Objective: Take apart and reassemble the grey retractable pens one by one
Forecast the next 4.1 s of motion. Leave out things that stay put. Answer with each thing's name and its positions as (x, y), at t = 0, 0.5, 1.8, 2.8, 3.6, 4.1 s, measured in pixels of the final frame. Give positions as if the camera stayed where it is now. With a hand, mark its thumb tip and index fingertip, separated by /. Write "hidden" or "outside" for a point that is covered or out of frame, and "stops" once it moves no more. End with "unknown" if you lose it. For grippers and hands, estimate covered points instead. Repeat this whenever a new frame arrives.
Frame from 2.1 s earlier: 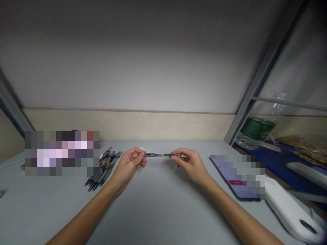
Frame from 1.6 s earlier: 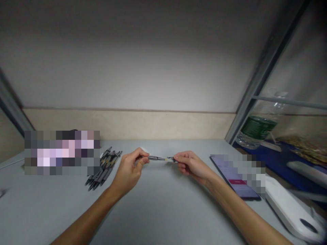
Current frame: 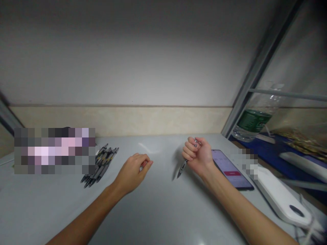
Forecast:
left hand: (152, 162)/(151, 167) (152, 165)/(150, 172) (151, 167)/(150, 173) (152, 168)/(151, 172) (121, 156)/(121, 154) (115, 156)/(121, 152)
right hand: (194, 137)/(197, 145) (196, 137)/(198, 145) (189, 139)/(191, 147) (189, 139)/(193, 147) (182, 152)/(182, 152) (186, 156)/(184, 150)

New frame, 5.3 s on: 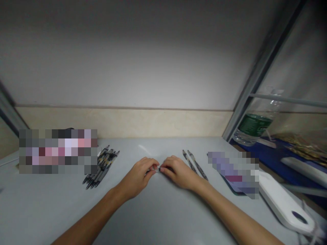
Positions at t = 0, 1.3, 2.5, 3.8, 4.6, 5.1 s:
grey retractable pen: (158, 168) (160, 161) (159, 152) (159, 150) (160, 150) (159, 146)
left hand: (157, 170)/(160, 169) (149, 162)/(144, 171) (143, 149)/(145, 149) (143, 150)/(142, 151) (141, 146)/(140, 156) (138, 145)/(138, 154)

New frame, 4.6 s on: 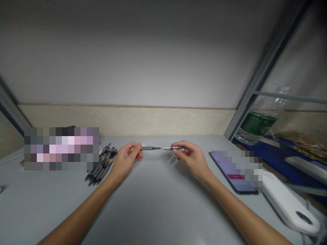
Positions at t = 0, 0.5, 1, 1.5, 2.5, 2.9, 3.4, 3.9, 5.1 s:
grey retractable pen: (161, 148) (160, 145) (144, 137) (147, 139) (152, 143) (159, 144) (160, 148) stops
left hand: (143, 145)/(141, 154) (139, 143)/(140, 153) (134, 142)/(133, 141) (137, 145)/(137, 144) (141, 146)/(140, 146) (142, 146)/(140, 146) (143, 147)/(142, 149) stops
right hand: (174, 151)/(172, 147) (176, 148)/(174, 142) (187, 139)/(186, 136) (184, 141)/(182, 138) (180, 144)/(178, 140) (179, 146)/(176, 141) (173, 152)/(171, 147) (172, 152)/(170, 152) (173, 151)/(171, 144)

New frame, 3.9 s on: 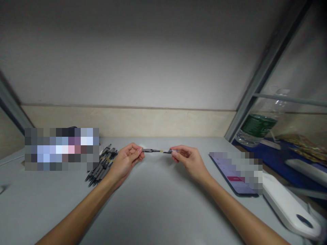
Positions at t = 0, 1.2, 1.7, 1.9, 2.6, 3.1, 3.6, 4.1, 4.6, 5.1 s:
grey retractable pen: (160, 151) (160, 149) (161, 150) (159, 149) (161, 153) (162, 155) (163, 153) (181, 151) (174, 145) (171, 147)
left hand: (144, 150)/(141, 153) (144, 150)/(142, 151) (145, 150)/(143, 153) (144, 149)/(141, 153) (147, 153)/(145, 157) (151, 158)/(148, 169) (149, 157)/(151, 163) (152, 162)/(151, 163) (144, 160)/(143, 165) (144, 162)/(143, 167)
right hand: (172, 153)/(171, 153) (173, 152)/(171, 146) (175, 150)/(173, 154) (172, 155)/(169, 146) (173, 150)/(173, 158) (173, 151)/(172, 155) (176, 147)/(177, 157) (188, 129)/(184, 135) (175, 119)/(179, 128) (172, 120)/(176, 129)

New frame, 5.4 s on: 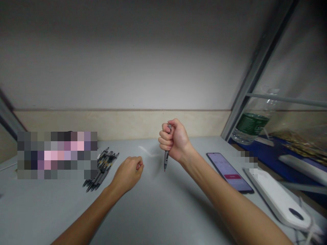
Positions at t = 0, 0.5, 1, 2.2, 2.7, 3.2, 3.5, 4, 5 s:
grey retractable pen: (168, 148) (167, 146) (167, 145) (173, 150) (176, 146) (193, 154) (195, 160) hidden hidden
grey retractable pen: hidden hidden hidden hidden hidden hidden hidden (134, 163) (158, 158)
left hand: (142, 164)/(141, 169) (141, 166)/(142, 169) (142, 166)/(142, 169) (142, 167)/(143, 169) (141, 166)/(142, 169) (121, 159)/(120, 156) (119, 161)/(120, 158) (132, 164)/(136, 160) (147, 159)/(150, 158)
right hand: (168, 121)/(172, 131) (167, 119)/(171, 129) (168, 118)/(171, 128) (173, 124)/(170, 132) (172, 133)/(168, 134) (187, 149)/(189, 151) (186, 152)/(189, 153) (175, 154)/(174, 154) (167, 156)/(165, 165)

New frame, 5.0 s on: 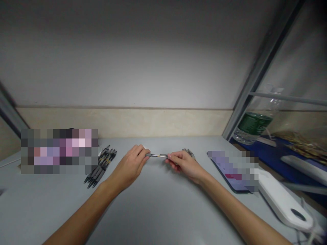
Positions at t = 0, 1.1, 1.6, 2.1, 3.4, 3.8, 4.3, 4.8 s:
grey retractable pen: (158, 156) (157, 152) (159, 152) (159, 152) (159, 153) (159, 150) (158, 144) (159, 146)
left hand: (148, 157)/(151, 156) (145, 154)/(146, 154) (146, 152)/(145, 155) (144, 150)/(144, 151) (144, 151)/(143, 153) (143, 149)/(143, 155) (138, 145)/(138, 148) (139, 147)/(139, 150)
right hand: (167, 154)/(166, 163) (169, 154)/(166, 152) (171, 151)/(169, 151) (170, 155)/(169, 151) (170, 152)/(170, 159) (172, 153)/(172, 147) (179, 145)/(179, 141) (177, 148)/(177, 144)

